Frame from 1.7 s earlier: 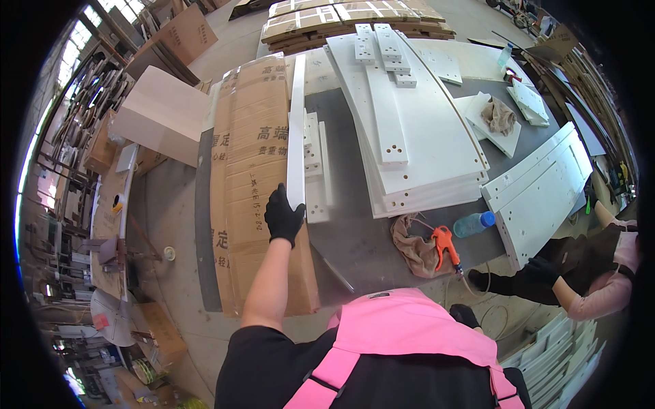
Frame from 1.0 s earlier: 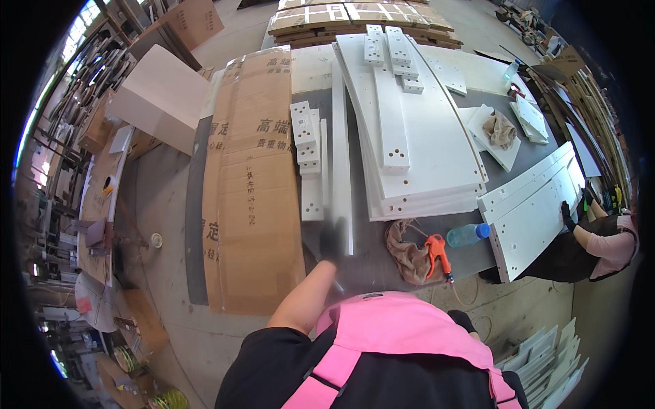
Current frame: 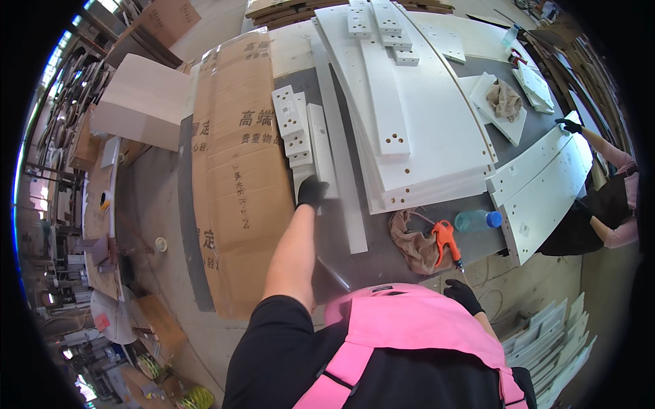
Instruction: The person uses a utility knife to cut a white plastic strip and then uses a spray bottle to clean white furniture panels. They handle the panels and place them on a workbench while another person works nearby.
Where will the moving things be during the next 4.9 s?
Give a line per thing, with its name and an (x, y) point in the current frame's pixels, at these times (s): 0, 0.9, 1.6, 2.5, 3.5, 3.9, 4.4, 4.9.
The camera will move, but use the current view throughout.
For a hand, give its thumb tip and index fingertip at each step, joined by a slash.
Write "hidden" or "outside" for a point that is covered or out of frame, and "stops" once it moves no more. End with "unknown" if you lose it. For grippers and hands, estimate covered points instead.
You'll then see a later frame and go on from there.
plain white narrow board: (322, 150) (456, 135) (443, 120) (498, 174) (502, 164) (525, 210) (492, 205) (482, 224)
white drilled board with label: (304, 172) (304, 172) (304, 172) (304, 172) (395, 84) (407, 96) (411, 110) (411, 110)
bunch of short white drilled blocks: (293, 125) (291, 115) (288, 142) (435, 108) (440, 122) stops
flat metal scraper blade: (334, 275) (334, 275) (334, 275) (334, 275) (334, 275) (334, 275) (334, 275) (329, 256)
left hand: (327, 184)/(320, 181) (316, 138)/(293, 119) (299, 146)/(277, 133) (445, 145)/(430, 108) (408, 134)/(382, 107) (422, 140)/(402, 113) (333, 213)/(327, 205) (339, 252)/(324, 252)
right hand: (446, 293)/(445, 284) (446, 181)/(468, 152) (438, 161)/(453, 135) (514, 197)/(497, 184) (518, 196)/(495, 180) (529, 245)/(514, 218) (507, 245)/(487, 211) (499, 262)/(479, 234)

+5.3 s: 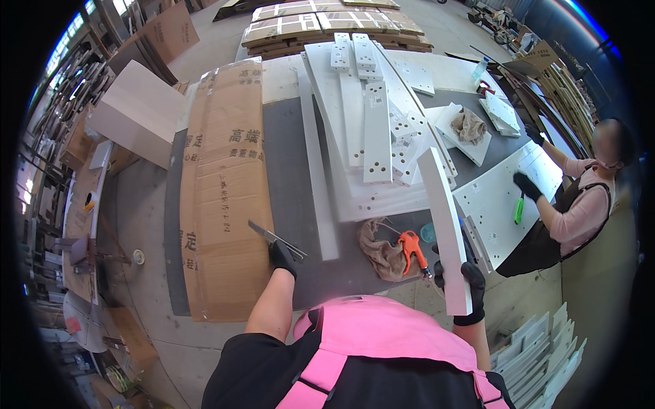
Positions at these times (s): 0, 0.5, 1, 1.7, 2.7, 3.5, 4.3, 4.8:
plain white narrow board: (448, 230) (437, 230) (447, 236) (486, 249) (487, 264) (370, 245) (324, 234) (399, 268)
flat metal scraper blade: (276, 240) (295, 216) (344, 252) (343, 260) stops
orange air blow gun: (411, 247) (411, 247) (411, 247) (405, 247) (399, 251) (318, 226) (284, 176) (272, 248)
left hand: (278, 237)/(282, 236) (302, 218)/(304, 224) (341, 263)/(338, 264) (397, 257)/(387, 252) (390, 264)/(388, 269) (328, 240)/(332, 244) (309, 188)/(315, 188) (299, 249)/(306, 249)
right hand: (466, 265)/(451, 237) (457, 268)/(438, 242) (460, 275)/(447, 244) (487, 302)/(478, 272) (458, 306)/(460, 269) (375, 283)/(362, 269) (332, 287)/(327, 267) (393, 293)/(388, 282)

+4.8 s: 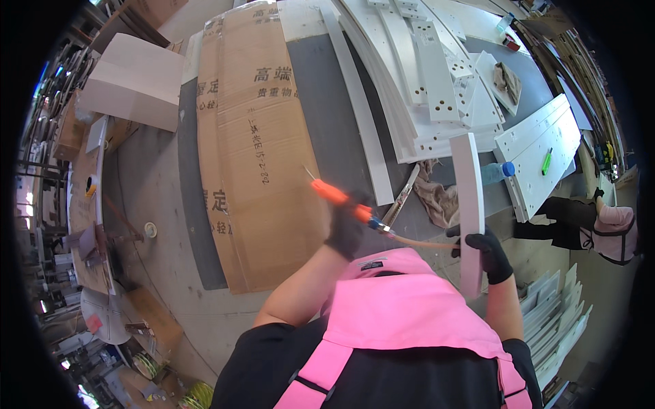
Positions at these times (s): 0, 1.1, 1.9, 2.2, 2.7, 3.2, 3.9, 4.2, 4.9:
plain white narrow board: (470, 213) (466, 170) (488, 162) (427, 166) (362, 142) (371, 133) hidden hidden (386, 158)
orange air blow gun: (336, 196) (344, 184) (317, 194) (319, 199) (292, 199) (293, 199) (465, 158) (513, 153) (518, 114)
left hand: (358, 195)/(364, 195) (341, 191)/(341, 175) (315, 191)/(319, 194) (322, 200)/(328, 200) (307, 205)/(310, 199) (306, 208)/(309, 201) (448, 182)/(438, 160) (444, 188)/(438, 175) (357, 236)/(348, 227)
right hand: (469, 239)/(456, 227) (462, 212)/(479, 189) (476, 169)/(460, 162) (421, 195)/(413, 173) (363, 159)/(363, 134) (365, 152)/(366, 139) (434, 207)/(431, 194) (479, 203)/(476, 192) (508, 142)/(507, 135)

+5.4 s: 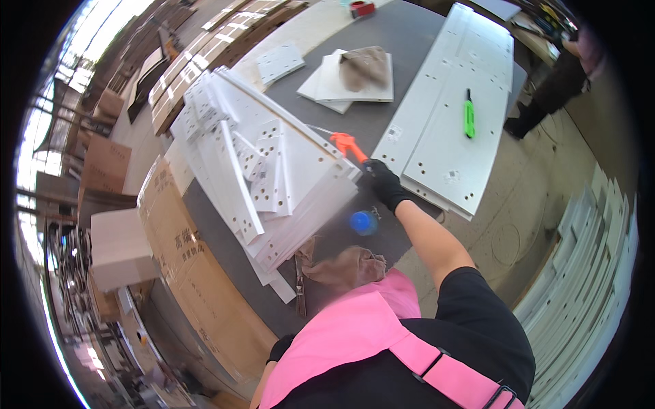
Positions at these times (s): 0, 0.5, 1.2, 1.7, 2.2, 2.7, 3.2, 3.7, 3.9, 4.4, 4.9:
white drilled board with label: (235, 182) (235, 182) (235, 182) (235, 182) (235, 182) (235, 182) (235, 182) (233, 179) (213, 211) (247, 340) (246, 348)
flat metal scraper blade: (301, 286) (301, 286) (301, 286) (301, 286) (306, 291) (309, 297) (316, 289) (365, 285) (355, 280) (286, 319) (282, 314)
orange air blow gun: (348, 146) (347, 151) (348, 165) (348, 165) (348, 165) (348, 165) (348, 165) (348, 165) (348, 165) hidden hidden
left hand: (295, 340)/(294, 336) (292, 308)/(288, 300) (300, 284)/(278, 284) (312, 299)/(305, 296) (317, 308)/(315, 312) (325, 306)/(322, 305) (280, 289)/(280, 288) (252, 198)/(228, 192) (236, 243)/(210, 227) (249, 364)/(238, 349) (262, 349)/(250, 335)
right hand: (369, 171)/(368, 164) (371, 182)/(372, 178) (358, 278)/(353, 273) (333, 293)/(330, 291) (325, 295)/(326, 299) (311, 307)/(313, 305) (328, 300)/(329, 297) (363, 289)/(357, 285) (358, 285)/(352, 282) (295, 313)/(292, 311) (283, 315)/(285, 307)

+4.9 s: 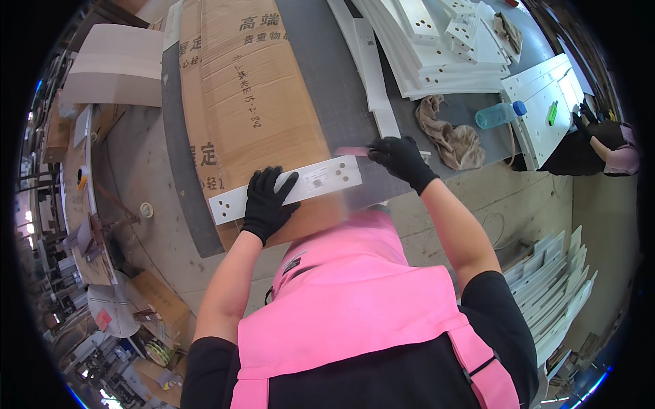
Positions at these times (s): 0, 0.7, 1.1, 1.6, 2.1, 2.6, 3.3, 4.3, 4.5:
white drilled board with label: (287, 189) (287, 189) (287, 189) (290, 191) (297, 179) (298, 186) (297, 187) (277, 160) (277, 160)
flat metal scraper blade: (379, 153) (371, 155) (374, 176) (369, 176) (348, 176) (338, 182) (282, 235) (379, 182) (362, 183)
left hand: (295, 203)/(293, 173) (294, 204)/(292, 174) (295, 202)/(293, 172) (297, 207)/(289, 174) (283, 194)/(286, 174) (276, 191)/(283, 177) (279, 187)/(288, 177) (293, 167)/(263, 145) (288, 187)/(288, 153)
right hand: (372, 157)/(372, 151) (363, 163)/(366, 163) (369, 177)/(372, 176) (362, 184)/(364, 185) (345, 177)/(349, 177) (336, 183)/(337, 182) (283, 238)/(287, 235) (383, 190)/(383, 188) (358, 188)/(360, 186)

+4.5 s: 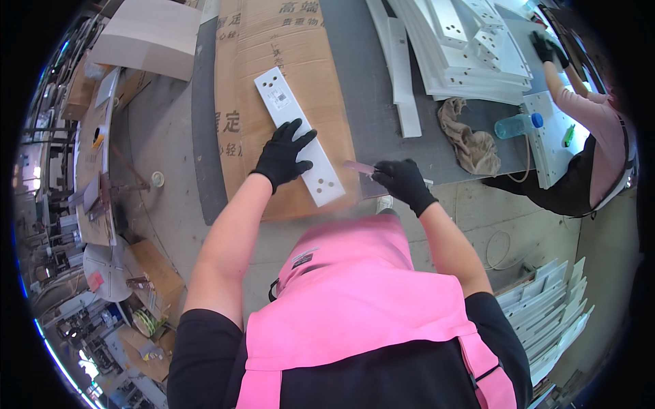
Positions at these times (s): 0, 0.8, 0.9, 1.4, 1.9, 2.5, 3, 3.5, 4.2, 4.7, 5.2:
white drilled board with label: (299, 136) (301, 135) (300, 143) (301, 149) (301, 150) (301, 148) (304, 161) (309, 163) (314, 161) (332, 149) (330, 151)
flat metal scraper blade: (379, 172) (369, 185) (384, 173) (387, 144) (386, 143) (391, 158) (383, 165) (360, 170) (354, 172) (378, 146) (351, 165)
left hand: (305, 165)/(311, 132) (301, 169)/(325, 136) (312, 167)/(327, 131) (316, 168)/(325, 130) (317, 168)/(325, 130) (316, 167)/(325, 130) (325, 173)/(324, 135) (310, 182)/(302, 142) (283, 202)/(277, 163) (283, 172)/(285, 159) (284, 169)/(286, 163)
right hand: (374, 175)/(376, 174) (370, 187)/(374, 189) (381, 177)/(384, 179) (382, 145)/(385, 142) (380, 148)/(386, 151) (387, 163)/(390, 163) (378, 168)/(379, 171) (362, 170)/(366, 171) (349, 172)/(355, 174) (375, 149)/(381, 152) (350, 168)/(351, 169)

